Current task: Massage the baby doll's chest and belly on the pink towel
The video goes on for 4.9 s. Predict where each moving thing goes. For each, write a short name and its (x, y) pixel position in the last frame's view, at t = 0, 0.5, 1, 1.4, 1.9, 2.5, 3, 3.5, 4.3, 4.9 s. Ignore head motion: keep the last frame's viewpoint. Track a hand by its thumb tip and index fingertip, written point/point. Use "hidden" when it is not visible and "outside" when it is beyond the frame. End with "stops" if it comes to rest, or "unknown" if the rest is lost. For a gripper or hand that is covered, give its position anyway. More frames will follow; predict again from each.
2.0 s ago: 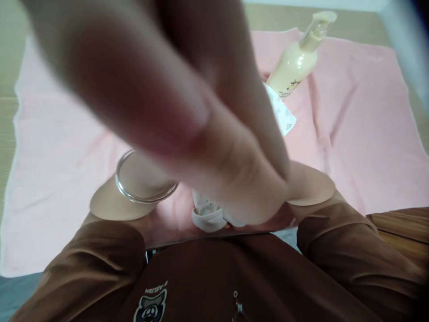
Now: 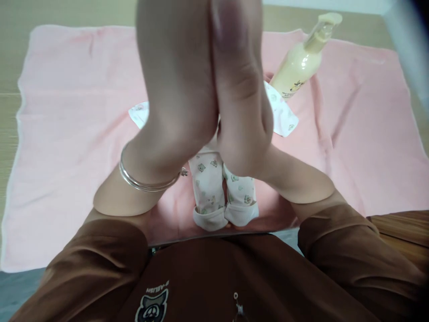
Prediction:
baby doll in white patterned pajamas: (220, 150) (220, 150) (220, 150) (220, 130) stops

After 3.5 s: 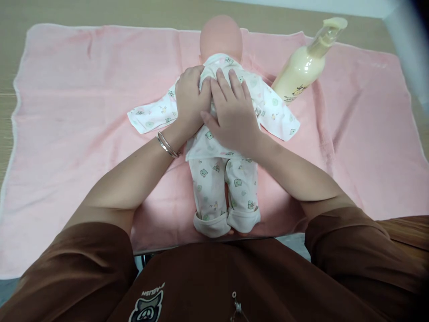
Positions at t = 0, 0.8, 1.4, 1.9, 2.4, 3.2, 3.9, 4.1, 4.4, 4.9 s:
left hand: (206, 79)/(212, 77) (210, 84)/(215, 88) (209, 83)/(217, 88) (215, 97)/(225, 86) (214, 87)/(214, 75) (210, 84)/(208, 75) (211, 87)/(214, 89) (213, 79)/(209, 92) (215, 84)/(216, 93) unknown
right hand: (208, 111)/(210, 79) (221, 99)/(229, 72) (221, 95)/(228, 69) (231, 73)/(232, 74) (227, 87)/(228, 84) (226, 81)/(233, 78) (228, 81)/(235, 86) (226, 88)/(231, 92) (229, 82)/(234, 96) (228, 89)/(230, 98)

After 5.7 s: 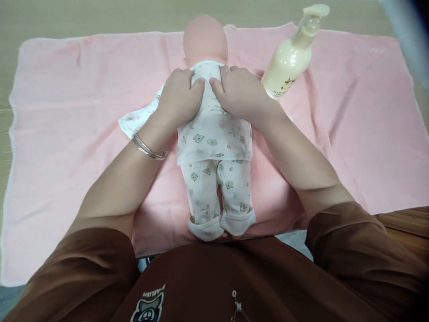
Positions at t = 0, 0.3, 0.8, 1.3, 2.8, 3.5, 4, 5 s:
left hand: (199, 81)/(199, 95) (197, 82)/(199, 88) (201, 80)/(198, 81) (199, 80)/(197, 77) (202, 84)/(205, 87) (200, 86)/(204, 88) (200, 80)/(203, 85) (204, 80)/(201, 73)
right hand: (214, 78)/(221, 83) (215, 82)/(220, 88) (211, 75)/(220, 77) (211, 75)/(220, 77) (212, 75)/(224, 89) (213, 80)/(221, 92) (211, 85)/(220, 91) (211, 77)/(221, 82)

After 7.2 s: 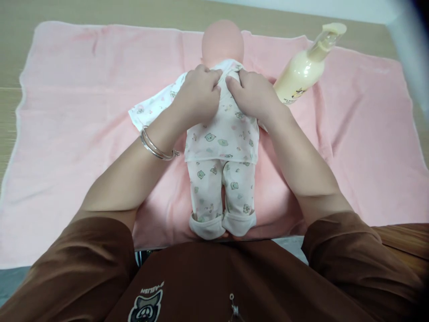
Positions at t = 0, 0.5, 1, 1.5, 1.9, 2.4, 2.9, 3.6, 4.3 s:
left hand: (220, 89)/(225, 97) (217, 85)/(218, 90) (216, 79)/(214, 88) (222, 81)/(219, 74) (221, 80)/(219, 82) (219, 80)/(216, 83) (218, 84)/(221, 94) (216, 79)/(212, 91) (217, 76)/(214, 91)
right hand: (231, 76)/(235, 85) (228, 82)/(233, 96) (225, 87)/(228, 94) (227, 83)/(237, 96) (226, 84)/(235, 95) (228, 84)/(234, 91) (228, 83)/(234, 89) (227, 87)/(233, 95) (230, 84)/(233, 89)

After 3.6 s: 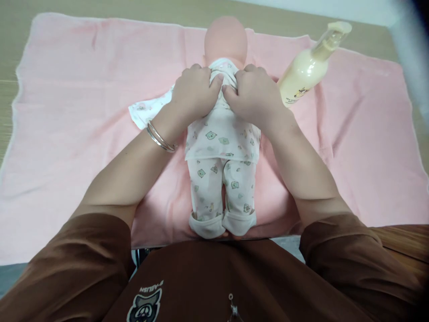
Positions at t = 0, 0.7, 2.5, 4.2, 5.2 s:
right hand: (230, 84)/(236, 94) (232, 82)/(236, 87) (230, 74)/(238, 85) (233, 75)/(233, 91) (230, 89)/(234, 87)

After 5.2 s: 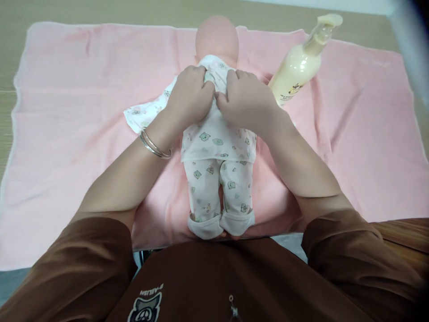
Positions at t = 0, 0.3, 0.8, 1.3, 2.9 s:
left hand: (204, 85)/(212, 90) (205, 78)/(209, 80) (212, 78)/(211, 75) (212, 79)/(210, 77) (204, 81)/(210, 74)
right hand: (222, 88)/(227, 86) (224, 81)/(228, 85) (221, 76)/(230, 79) (230, 85)/(223, 77) (225, 77)/(216, 67)

